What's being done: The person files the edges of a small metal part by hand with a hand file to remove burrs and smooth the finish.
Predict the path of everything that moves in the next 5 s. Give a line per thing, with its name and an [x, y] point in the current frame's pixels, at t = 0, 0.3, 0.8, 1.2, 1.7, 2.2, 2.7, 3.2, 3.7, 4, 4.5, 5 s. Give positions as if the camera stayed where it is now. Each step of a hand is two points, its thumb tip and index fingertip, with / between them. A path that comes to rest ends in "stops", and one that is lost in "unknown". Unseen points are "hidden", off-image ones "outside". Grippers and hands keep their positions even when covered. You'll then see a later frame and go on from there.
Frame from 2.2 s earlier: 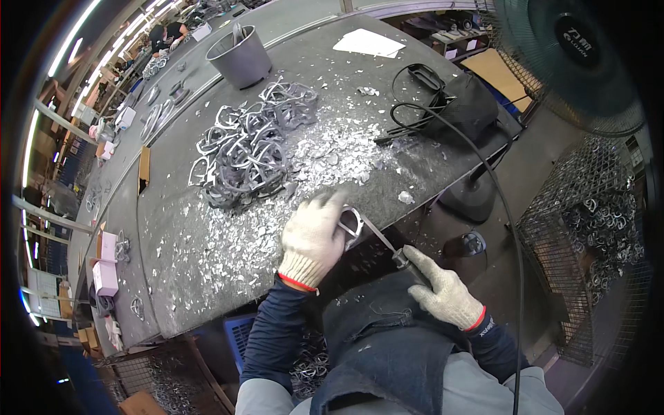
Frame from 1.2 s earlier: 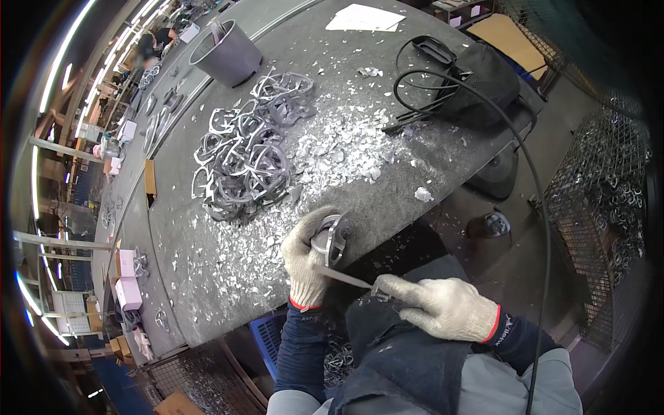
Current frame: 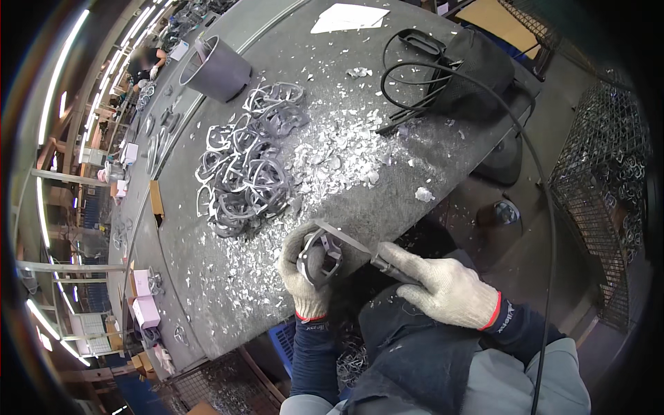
metal file with silver handle: [381, 260] [383, 261] [389, 271] [397, 271] [395, 280] [403, 280] [399, 291] [415, 281] [399, 260] [400, 274] [392, 278] [382, 295]
silver cast metal frame: [320, 258] [311, 259] [313, 264] [312, 266] [321, 258] [324, 249] [332, 246] [349, 256] [366, 278] [352, 275] [343, 294] [306, 353]
left hand: [317, 245]/[310, 223] [349, 252]/[336, 237] [352, 258]/[343, 242] [321, 260]/[321, 225] [342, 260]/[336, 230] [360, 261]/[345, 234] [314, 247]/[336, 230] [339, 258]/[346, 238] [359, 279]/[366, 261] [347, 273]/[358, 263] [325, 290]/[329, 266] [301, 358]/[292, 345]
right hand: [409, 293]/[390, 244] [413, 293]/[389, 242] [419, 302]/[390, 252] [424, 303]/[399, 251] [422, 314]/[395, 266] [427, 309]/[402, 263] [426, 309]/[394, 279] [462, 272]/[412, 282] [448, 259]/[397, 257] [440, 278]/[396, 271] [427, 308]/[393, 269] [408, 321]/[383, 278]

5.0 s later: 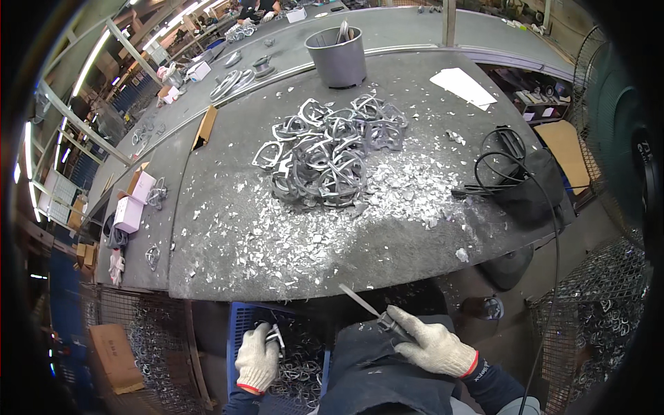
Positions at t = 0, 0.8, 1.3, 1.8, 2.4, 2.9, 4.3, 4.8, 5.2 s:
metal file with silver handle: [385, 320] [415, 320] [458, 303] [447, 266] [444, 279] [435, 316] [461, 267] [464, 262] [455, 272]
silver cast metal frame: [268, 156] [239, 153] [405, 247] [406, 257] [407, 260] [409, 263] [408, 257] stops
left hand: [269, 343]/[266, 326] [234, 154]/[235, 151] [382, 235]/[386, 217] [386, 274]/[401, 235] [381, 278]/[406, 238] [382, 293]/[407, 253] [384, 275]/[398, 232] [388, 273]/[403, 229] [388, 271]/[405, 230]
right hand: [395, 351]/[392, 306] [418, 348]/[423, 307] [458, 337]/[465, 290] [469, 288]/[449, 258] [472, 302]/[448, 278] [455, 343]/[436, 311] [467, 284]/[450, 267] [477, 274]/[450, 257] [486, 287]/[457, 267]

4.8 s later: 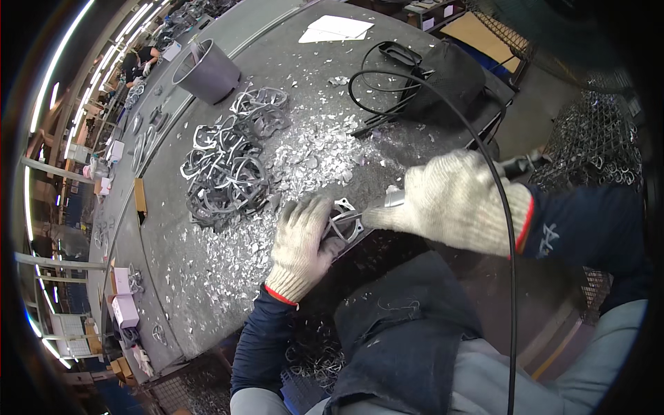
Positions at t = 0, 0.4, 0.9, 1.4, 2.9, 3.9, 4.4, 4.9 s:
metal file with silver handle: [392, 201] [396, 213] [408, 227] [390, 256] [383, 200] [400, 231] [383, 249] [393, 232]
left hand: [338, 244]/[326, 197] [336, 243]/[328, 197] [336, 247]/[326, 200] [340, 249]/[322, 206] [321, 245]/[334, 206] [337, 260]/[328, 203] [341, 259]/[328, 205] [343, 258]/[326, 200]
right hand: [413, 207]/[374, 204] [438, 212]/[396, 207] [442, 244]/[406, 212] [418, 283]/[394, 245] [424, 190]/[381, 195] [434, 247]/[396, 225] [410, 276]/[384, 240] [433, 242]/[389, 225]

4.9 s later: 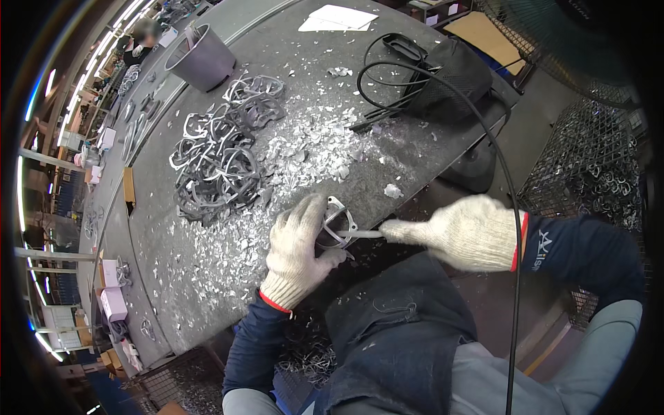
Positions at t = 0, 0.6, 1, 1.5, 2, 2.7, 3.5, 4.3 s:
metal file with silver handle: [390, 233] [392, 202] [400, 211] [401, 228] [411, 261] [403, 214] [399, 208] [400, 228]
left hand: [336, 257]/[321, 196] [335, 255]/[325, 195] [337, 253]/[329, 194] [336, 254]/[333, 194] [337, 244]/[312, 195] [332, 249]/[328, 201] [322, 245]/[332, 201] [331, 252]/[327, 200]
right hand: [431, 246]/[386, 225] [429, 203]/[389, 203] [441, 213]/[391, 199] [440, 242]/[399, 215] [446, 281]/[411, 238] [448, 227]/[402, 207] [441, 211]/[392, 201] [440, 245]/[399, 222]

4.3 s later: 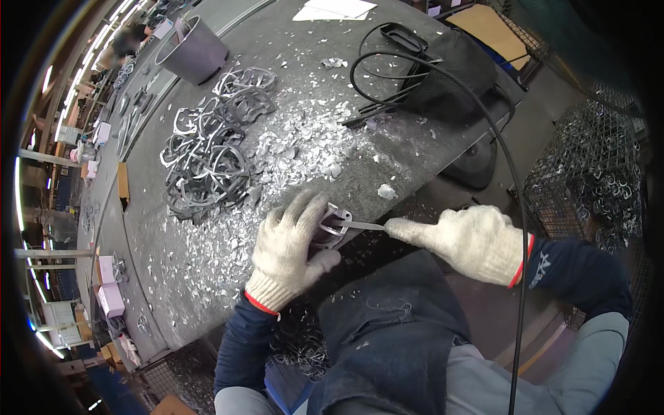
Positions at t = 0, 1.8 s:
metal file with silver handle: [394, 229] [388, 251]
left hand: [322, 251]/[318, 199] [338, 247]/[320, 195]
right hand: [435, 248]/[393, 223] [419, 292]/[400, 232]

